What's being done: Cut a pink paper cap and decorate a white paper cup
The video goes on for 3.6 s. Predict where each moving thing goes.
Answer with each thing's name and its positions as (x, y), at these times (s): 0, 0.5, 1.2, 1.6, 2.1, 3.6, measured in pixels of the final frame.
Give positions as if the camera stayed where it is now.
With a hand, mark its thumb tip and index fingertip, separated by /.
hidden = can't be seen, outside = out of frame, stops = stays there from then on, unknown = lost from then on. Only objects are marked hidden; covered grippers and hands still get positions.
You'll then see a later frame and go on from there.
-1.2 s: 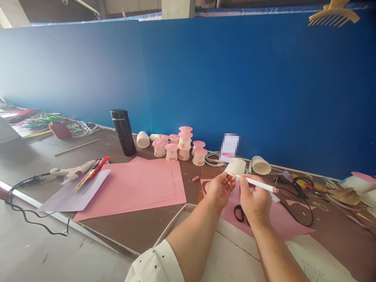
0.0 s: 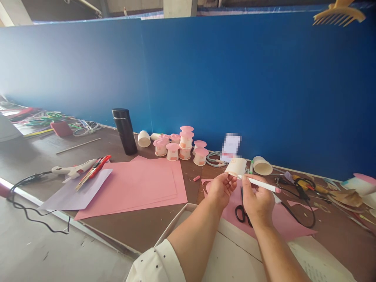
white paper cup: (236, 167) (232, 163) (242, 162) (251, 168) (252, 169) (229, 174)
white marker with pink end: (261, 184) (266, 186) (272, 189) (275, 191) (274, 191) (256, 187)
left hand: (227, 172)/(230, 173) (227, 170)/(229, 170) (236, 172)/(238, 171) (250, 179)/(253, 180) (251, 181)/(254, 182) (199, 173)/(200, 172)
right hand: (244, 177)/(245, 176) (249, 176)/(250, 174) (255, 174)/(254, 174) (253, 176)/(255, 177) (252, 177)/(253, 180) (241, 179)/(243, 177)

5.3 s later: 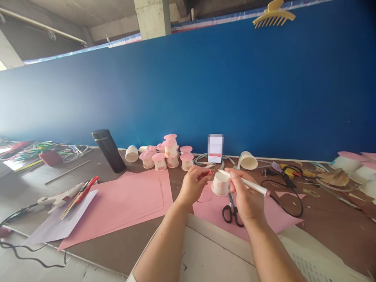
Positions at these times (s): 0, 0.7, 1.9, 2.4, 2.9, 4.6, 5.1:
white marker with pink end: hidden (244, 183) (238, 175) (265, 185) (278, 196) stops
pink marker cap: (204, 172) (212, 175) (217, 177) (256, 178) hidden (258, 200) (258, 200)
pink paper circle: (204, 194) (204, 194) (204, 194) (204, 194) (204, 194) (200, 185) (201, 187)
left hand: (210, 176)/(213, 172) (213, 178)/(216, 175) (215, 180)/(218, 178) (190, 180)/(191, 181) (193, 184)/(192, 188) (189, 177)/(188, 179) (189, 180)/(188, 179)

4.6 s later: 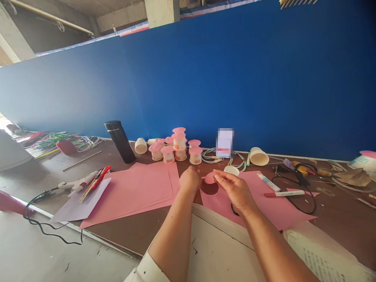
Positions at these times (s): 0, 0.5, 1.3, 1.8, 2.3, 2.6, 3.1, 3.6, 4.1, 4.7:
white paper cup: (231, 172) (231, 172) (231, 172) (231, 175) (232, 176) (228, 181) stops
white glue stick: (269, 183) (269, 183) (264, 179) (256, 163) (252, 162) (243, 163) stops
pink paper circle: (210, 178) (211, 179) (211, 191) stops
left hand: (197, 170)/(195, 172) (197, 173)/(196, 172) (217, 170)/(217, 169) (238, 185)/(222, 161) (239, 184)/(223, 162) (239, 178)/(233, 169) (235, 175)/(231, 171) (233, 169)/(236, 179) (237, 174)/(229, 170) (239, 173)/(231, 171)
right hand: (216, 175)/(214, 170) (215, 178)/(209, 180) (263, 178)/(265, 178) (253, 162)/(250, 161) (248, 164)/(246, 161) (242, 166)/(238, 160) (238, 166)/(237, 159) (241, 165)/(241, 156) stops

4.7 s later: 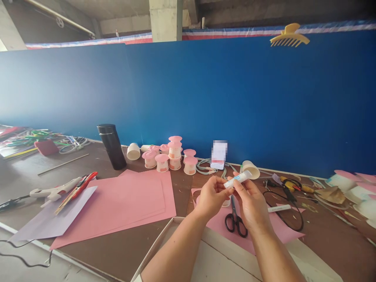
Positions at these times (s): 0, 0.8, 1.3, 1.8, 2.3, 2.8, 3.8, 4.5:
white glue stick: (238, 179) (237, 177) (235, 183) (245, 182) (249, 181) (245, 182) stops
clear glue stick cap: hidden hidden (219, 180) (215, 179) (205, 188) (194, 197) stops
left hand: (235, 188)/(228, 185) (233, 186)/(232, 187) (225, 180)/(222, 176) (214, 172)/(217, 183) (190, 185)/(187, 183) unknown

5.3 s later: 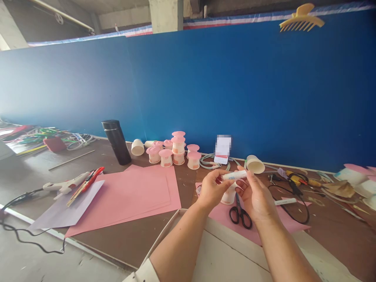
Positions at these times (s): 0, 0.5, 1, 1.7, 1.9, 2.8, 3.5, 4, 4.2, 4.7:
white glue stick: (235, 175) (234, 178) (234, 176) (234, 178) (236, 177) (235, 177) (235, 177) (247, 176) (251, 175) (245, 176)
left hand: (233, 180)/(231, 175) (234, 182)/(231, 177) (233, 180)/(231, 176) (235, 182)/(232, 179) (235, 182)/(232, 178) (235, 181)/(232, 178) (236, 181)/(233, 177) (238, 198)/(223, 178) (235, 197)/(225, 186) (235, 196)/(225, 187)

